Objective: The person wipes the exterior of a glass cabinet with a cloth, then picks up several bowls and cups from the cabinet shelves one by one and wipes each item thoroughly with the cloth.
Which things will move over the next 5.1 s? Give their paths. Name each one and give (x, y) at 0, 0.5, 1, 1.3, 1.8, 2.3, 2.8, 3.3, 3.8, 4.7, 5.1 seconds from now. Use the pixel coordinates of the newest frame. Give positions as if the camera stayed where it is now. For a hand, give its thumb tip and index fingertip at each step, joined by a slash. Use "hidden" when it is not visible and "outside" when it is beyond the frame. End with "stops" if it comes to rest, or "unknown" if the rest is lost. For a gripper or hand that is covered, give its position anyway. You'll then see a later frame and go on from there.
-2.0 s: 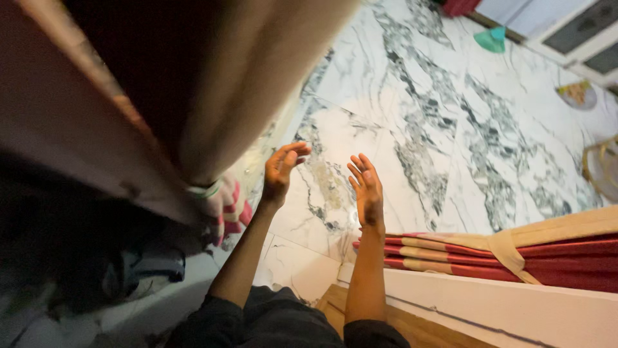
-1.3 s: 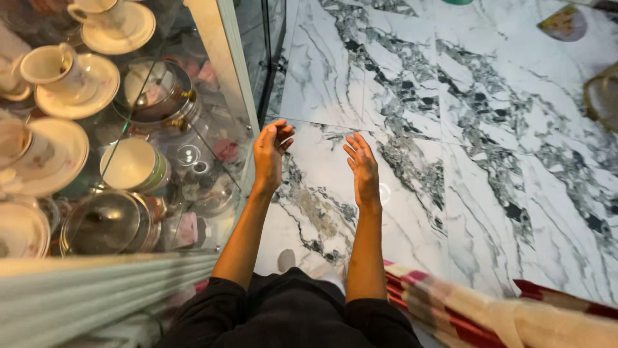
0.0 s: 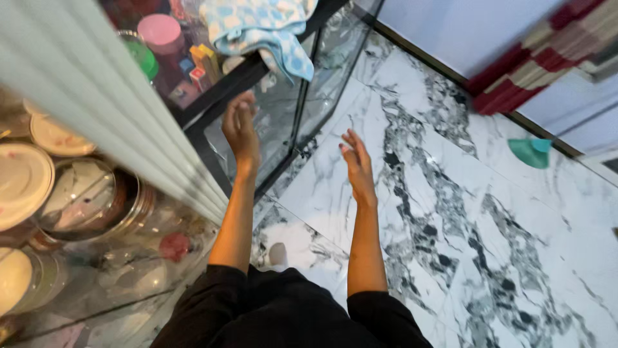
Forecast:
blue and white dotted cloth: (263, 29) outside (312, 9) (284, 116) (252, 171) (171, 63) (154, 81) (136, 79) (123, 85) (173, 170) (120, 93)
left hand: (242, 103)/(249, 98) (238, 27)/(210, 4) (240, 76)/(240, 70) (244, 144)/(225, 142) (210, 221)/(201, 211) (169, 84)/(94, 70) (141, 110)/(89, 100) (138, 113)/(99, 111) (132, 125)/(86, 118) (175, 186)/(159, 174) (129, 125)/(101, 117)
right hand: (346, 147)/(349, 129) (313, 71)/(316, 50) (299, 46)/(302, 11) (267, 94)/(265, 104) (255, 117)/(248, 117) (137, 95)/(120, 39) (144, 122)/(127, 71) (129, 84)/(131, 73) (128, 129)/(114, 82) (187, 179)/(186, 145) (128, 123)/(139, 72)

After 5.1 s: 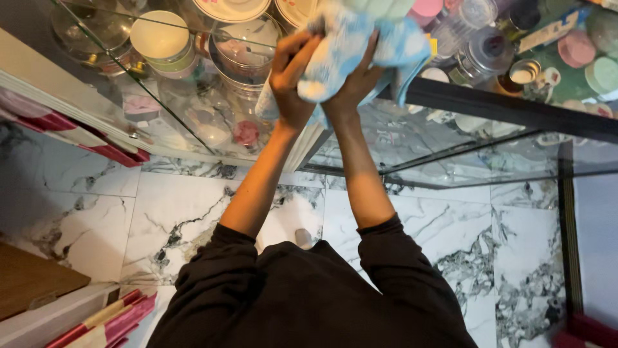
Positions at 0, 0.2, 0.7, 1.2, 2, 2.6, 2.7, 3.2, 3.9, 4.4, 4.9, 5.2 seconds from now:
blue and white dotted cloth: (357, 53) (336, 95) (317, 126) (351, 28) (227, 150) outside outside outside outside outside (26, 122) (72, 139)
left hand: (322, 65)/(315, 43) (315, 96)/(305, 83) (296, 131)/(292, 121) (324, 44)/(311, 25) (216, 162)/(207, 150) outside outside outside outside outside (17, 97)/(23, 80) (45, 90)/(73, 95)
right hand: (319, 61)/(371, 39) (313, 93)/(349, 77) (316, 122)/(312, 125) (322, 41)/(356, 8) (230, 163)/(234, 134) outside outside outside outside outside (104, 113)/(106, 102) (113, 79)/(131, 72)

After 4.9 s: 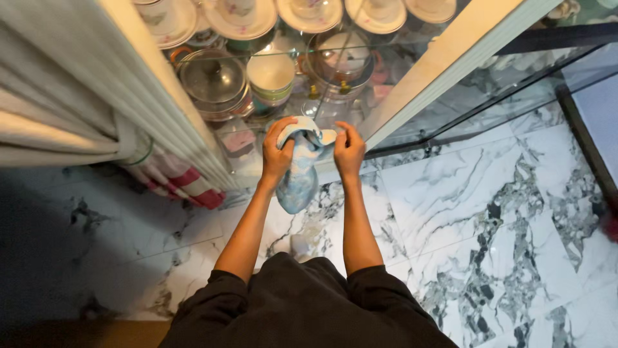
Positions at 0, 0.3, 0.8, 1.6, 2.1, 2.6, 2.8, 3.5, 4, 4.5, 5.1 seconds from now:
blue and white dotted cloth: (301, 158) (336, 161) (348, 164) (382, 216) (426, 224) (446, 222) (443, 220) (376, 184) (348, 161) (357, 177) (328, 249)
glass cabinet door with brass knob: (372, 72) (381, 79) (387, 83) (433, 147) (472, 162) (484, 166) (488, 165) (464, 152) stops
glass cabinet door with brass knob: (251, 87) (251, 87) (251, 87) (251, 87) (251, 87) (251, 87) (251, 87) (251, 87) (251, 87) (267, 122) (256, 146)
left hand: (290, 139)/(295, 122) (317, 125)/(325, 125) (326, 131)/(330, 130) (375, 180)/(380, 181) (426, 190)/(428, 192) (447, 188)/(450, 190) (444, 187)/(447, 189) (362, 151)/(365, 144) (333, 129)/(327, 110) (339, 153)/(334, 138) (307, 224)/(299, 207)
right hand: (339, 134)/(334, 125) (364, 100)/(374, 91) (375, 105)/(382, 101) (440, 179)/(446, 168) (499, 203)/(499, 189) (521, 216)/(519, 200) (527, 223)/(525, 207) (428, 153)/(426, 143) (351, 114)/(348, 93) (357, 130)/(345, 129) (322, 202)/(302, 195)

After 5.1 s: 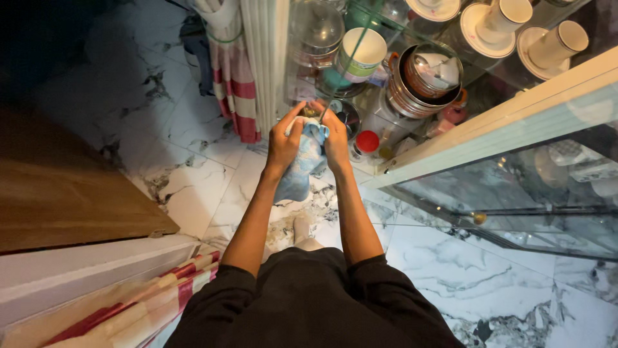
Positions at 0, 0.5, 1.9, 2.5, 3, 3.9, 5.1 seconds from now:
blue and white dotted cloth: (303, 157) (247, 164) (379, 128) (428, 109) (424, 73) (421, 77) (405, 124)
white floral bowl: (364, 47) (364, 47) (364, 47) (364, 47) (364, 47) (376, 52) (395, 104)
glass cabinet door with brass knob: (304, 77) (264, 77) (256, 87) stops
left hand: (300, 120)/(303, 104) (232, 123)/(236, 104) (359, 90)/(362, 85) (377, 65)/(377, 62) (377, 48)/(370, 50) (375, 52)/(369, 49) (386, 96)/(385, 81)
right hand: (324, 115)/(313, 104) (264, 128)/(256, 115) (413, 137)/(407, 135) (455, 94)/(448, 90) (444, 60)/(444, 53) (438, 57)/(437, 53) (421, 104)/(421, 96)

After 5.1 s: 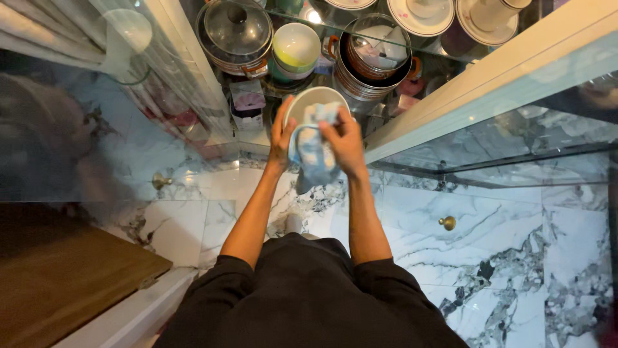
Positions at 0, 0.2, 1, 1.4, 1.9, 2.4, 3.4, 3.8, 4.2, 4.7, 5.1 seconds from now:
blue and white dotted cloth: (317, 147) (305, 158) (274, 174) (326, 155) (350, 156) (355, 155) (340, 191) (350, 165) (348, 163) (347, 176) (334, 167)
white floral bowl: (317, 109) (308, 128) (291, 130) (323, 120) (341, 124) (340, 125) (351, 136) (346, 127) (353, 131) (367, 142) (348, 122)
left hand: (291, 119)/(290, 97) (281, 137)/(281, 112) (256, 134)/(259, 111) (298, 127)/(293, 114) (322, 127)/(320, 116) (321, 129)/(322, 112) (337, 154)/(330, 122) (324, 131)/(321, 112) (330, 143)/(330, 113) (338, 144)/(345, 119) (337, 138)/(331, 103)
right hand: (327, 123)/(327, 113) (282, 145)/(288, 126) (261, 187)/(263, 165) (310, 180)/(297, 160) (334, 181)/(323, 161) (333, 184)/(319, 167) (334, 171)/(342, 150) (340, 180)/(332, 163) (336, 177)/(334, 168) (338, 174)/(347, 138) (338, 172)/(334, 146)

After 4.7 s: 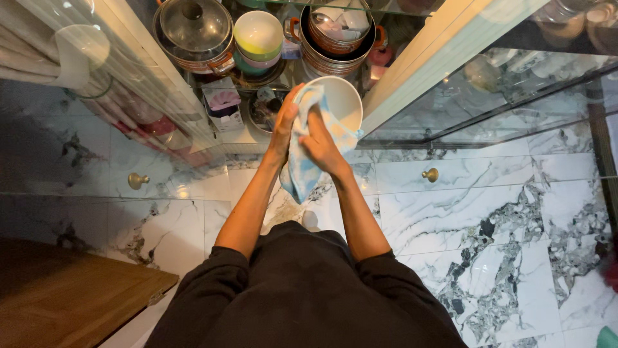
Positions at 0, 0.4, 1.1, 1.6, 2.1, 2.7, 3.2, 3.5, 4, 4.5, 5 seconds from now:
blue and white dotted cloth: (311, 140) (300, 135) (294, 148) (322, 149) (332, 130) (304, 134) (312, 149) (303, 112) (323, 140) (306, 130) (313, 137)
white floral bowl: (331, 108) (308, 90) (319, 90) (324, 89) (294, 82) (304, 84) (301, 83) (294, 78) (299, 100) (281, 84) (292, 92)
left hand: (294, 107)/(301, 85) (290, 100)/(281, 68) (304, 97)/(291, 61) (278, 90)/(304, 90) (265, 85)/(280, 75) (289, 93)/(297, 97) (262, 89)/(283, 78) (281, 89)/(291, 77) (269, 98)/(283, 106) (248, 88)/(264, 82) (263, 98)/(278, 98)
right hand: (302, 139)/(304, 101) (304, 139)/(296, 114) (292, 155)/(295, 127) (345, 117)/(345, 99) (344, 122)/(347, 108) (321, 121)/(312, 94) (340, 105)/(335, 91) (304, 127)/(305, 98) (332, 95)/(322, 82) (314, 122)/(313, 99) (322, 115)/(321, 95)

